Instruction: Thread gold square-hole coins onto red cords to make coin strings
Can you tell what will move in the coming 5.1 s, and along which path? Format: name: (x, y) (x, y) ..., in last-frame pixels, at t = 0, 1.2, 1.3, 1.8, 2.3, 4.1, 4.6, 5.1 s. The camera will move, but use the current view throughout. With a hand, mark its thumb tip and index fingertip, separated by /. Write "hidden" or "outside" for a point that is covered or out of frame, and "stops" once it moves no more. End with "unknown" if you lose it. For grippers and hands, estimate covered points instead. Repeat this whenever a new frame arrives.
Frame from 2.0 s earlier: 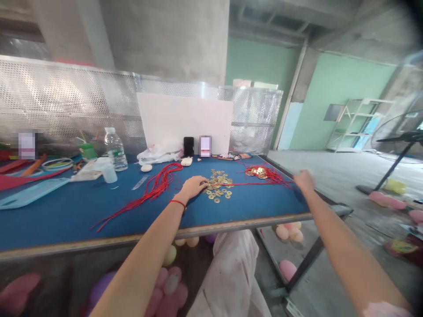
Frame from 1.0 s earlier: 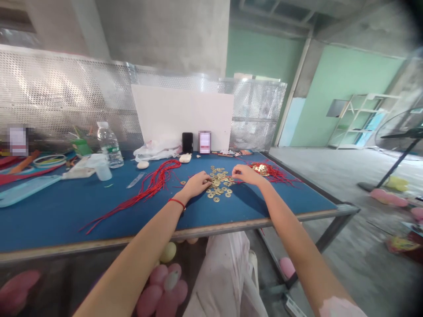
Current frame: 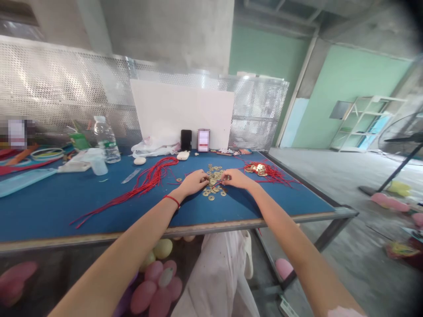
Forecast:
red cord strung with gold coins: (215, 180) (220, 182) (220, 181) (215, 173) (200, 162) (204, 166) (197, 170) (194, 172)
left hand: (208, 181)/(209, 183) (209, 181)/(209, 184) (208, 181)/(209, 184) (209, 178)/(209, 176) (202, 150)/(203, 160) (194, 166)/(191, 166) (200, 168)/(197, 168) (193, 163)/(190, 164)
right hand: (223, 184)/(222, 182) (229, 183)/(228, 180) (229, 181)/(229, 182) (222, 170)/(222, 174) (201, 153)/(200, 157) (257, 156)/(256, 152) (197, 165)/(199, 174) (210, 169)/(209, 174)

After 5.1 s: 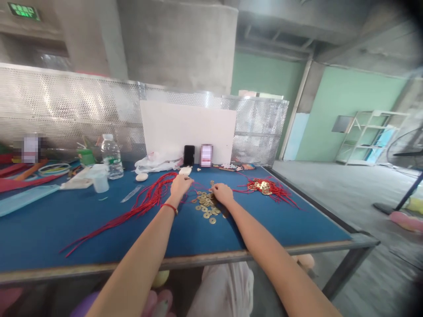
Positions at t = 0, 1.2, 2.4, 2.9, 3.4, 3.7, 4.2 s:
red cord strung with gold coins: (197, 188) (203, 190) (208, 178) stops
gold square-hole coin: (211, 189) (213, 188) (212, 180) (213, 181) stops
left hand: (196, 179)/(193, 180) (208, 163)/(206, 161) (207, 176)/(207, 183) stops
right hand: (213, 185)/(212, 191) (211, 188)/(212, 193) (209, 179)/(209, 178) (209, 181)/(209, 179) (211, 182)/(211, 183) stops

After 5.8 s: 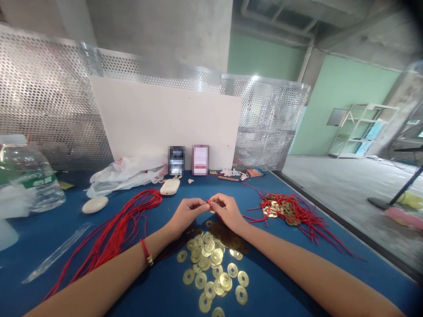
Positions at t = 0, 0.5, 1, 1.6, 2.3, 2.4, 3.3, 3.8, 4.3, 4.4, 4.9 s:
red cord strung with gold coins: (210, 205) (209, 205) (207, 205) (204, 202) (202, 201) (202, 201) (204, 213) (198, 210) (198, 208) (198, 208) (206, 203)
left hand: (210, 205)/(208, 212) (208, 204)/(206, 209) (206, 204)/(206, 209) (203, 196)/(200, 202) (204, 199)/(203, 201) (203, 197)/(202, 200) (193, 191)/(191, 196) (198, 194)/(196, 197) (202, 198)/(200, 200) (202, 198)/(201, 200) (206, 202)/(204, 204)
right hand: (208, 203)/(208, 207) (211, 202)/(207, 208) (208, 205)/(206, 208) (208, 206)/(209, 210) (206, 219)/(198, 213) (205, 221)/(195, 215) (234, 179)/(219, 187) (202, 212)/(201, 227) (199, 216)/(199, 229) (199, 215)/(199, 229) (208, 204)/(206, 206)

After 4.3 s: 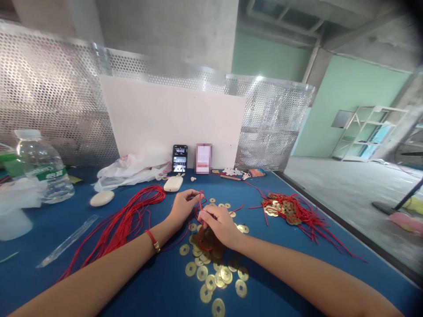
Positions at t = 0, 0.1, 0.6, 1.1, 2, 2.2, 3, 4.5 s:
red cord strung with gold coins: (200, 204) (201, 204) (209, 199) (209, 203) (212, 195) (212, 197) (212, 201) (218, 193)
left hand: (205, 195)/(203, 197) (205, 194)/(203, 197) (208, 199)/(207, 201) (210, 205)/(211, 208) (209, 199)/(206, 206) (208, 200)/(206, 207) (211, 199)/(209, 204) (205, 196)/(203, 201)
right hand: (202, 211)/(201, 224) (202, 211)/(202, 224) (210, 201)/(208, 202) (210, 202)/(211, 204) (251, 170)/(255, 173) (257, 174)/(261, 176) (208, 207)/(208, 200) (271, 177)/(281, 184)

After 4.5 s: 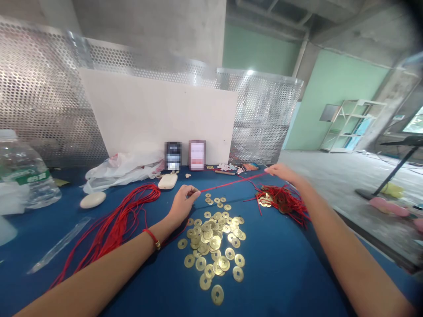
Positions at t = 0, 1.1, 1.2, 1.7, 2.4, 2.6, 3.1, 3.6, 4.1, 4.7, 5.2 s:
red cord strung with gold coins: (213, 188) (210, 201) (210, 201) (205, 199) (205, 198) (204, 199) (205, 199) (204, 197) (198, 191) (204, 200) (207, 194)
gold square-hole coin: hidden (210, 230) (209, 230) (208, 198) stops
left hand: (200, 192)/(199, 197) (205, 204)/(204, 205) (204, 204)/(204, 205) (206, 199)/(207, 202) (203, 200)/(205, 202) (201, 199)/(203, 202) (202, 200)/(204, 203) (201, 198)/(202, 201) (184, 186)/(184, 185) (198, 196)/(201, 186) (202, 197)/(203, 196)
right hand: (264, 170)/(273, 176) (214, 238)/(214, 231) (213, 239)/(214, 231) (205, 203)/(207, 204) (209, 199)/(209, 204) (210, 199)/(209, 204) (211, 197)/(212, 203) (211, 196)/(211, 201) (211, 195)/(212, 201) (208, 200)/(211, 206) (215, 191)/(215, 198)

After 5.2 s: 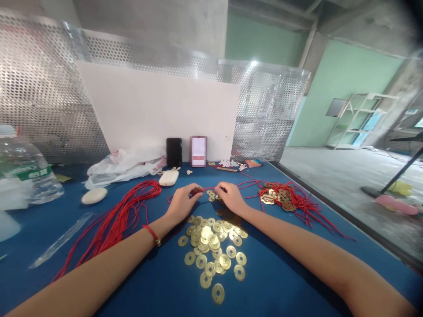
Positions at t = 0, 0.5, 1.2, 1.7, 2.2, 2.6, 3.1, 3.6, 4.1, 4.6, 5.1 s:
red cord strung with gold coins: (208, 190) (211, 188) (211, 191) (211, 199) (201, 199) (206, 199) (211, 196) (209, 194) (211, 195) (207, 195) (207, 196)
gold square-hole coin: hidden hidden hidden hidden hidden hidden hidden hidden (193, 223) (213, 189) (208, 192)
left hand: (203, 193)/(204, 192) (205, 192)/(204, 191) (205, 193)/(202, 194) (204, 198)/(204, 197) (203, 201)/(207, 199) (206, 203)/(208, 202) (204, 196)/(204, 196) (203, 192)/(202, 192) (204, 194)/(203, 194) stops
right hand: (216, 188)/(216, 195) (221, 183)/(219, 189) (222, 185)/(222, 192) (201, 173)/(196, 169) (179, 166)/(171, 156) (176, 173)/(176, 174) (190, 289)/(164, 242) (186, 240)/(198, 216) (192, 231)/(199, 227) (210, 191)/(214, 198) (210, 190)/(212, 196)

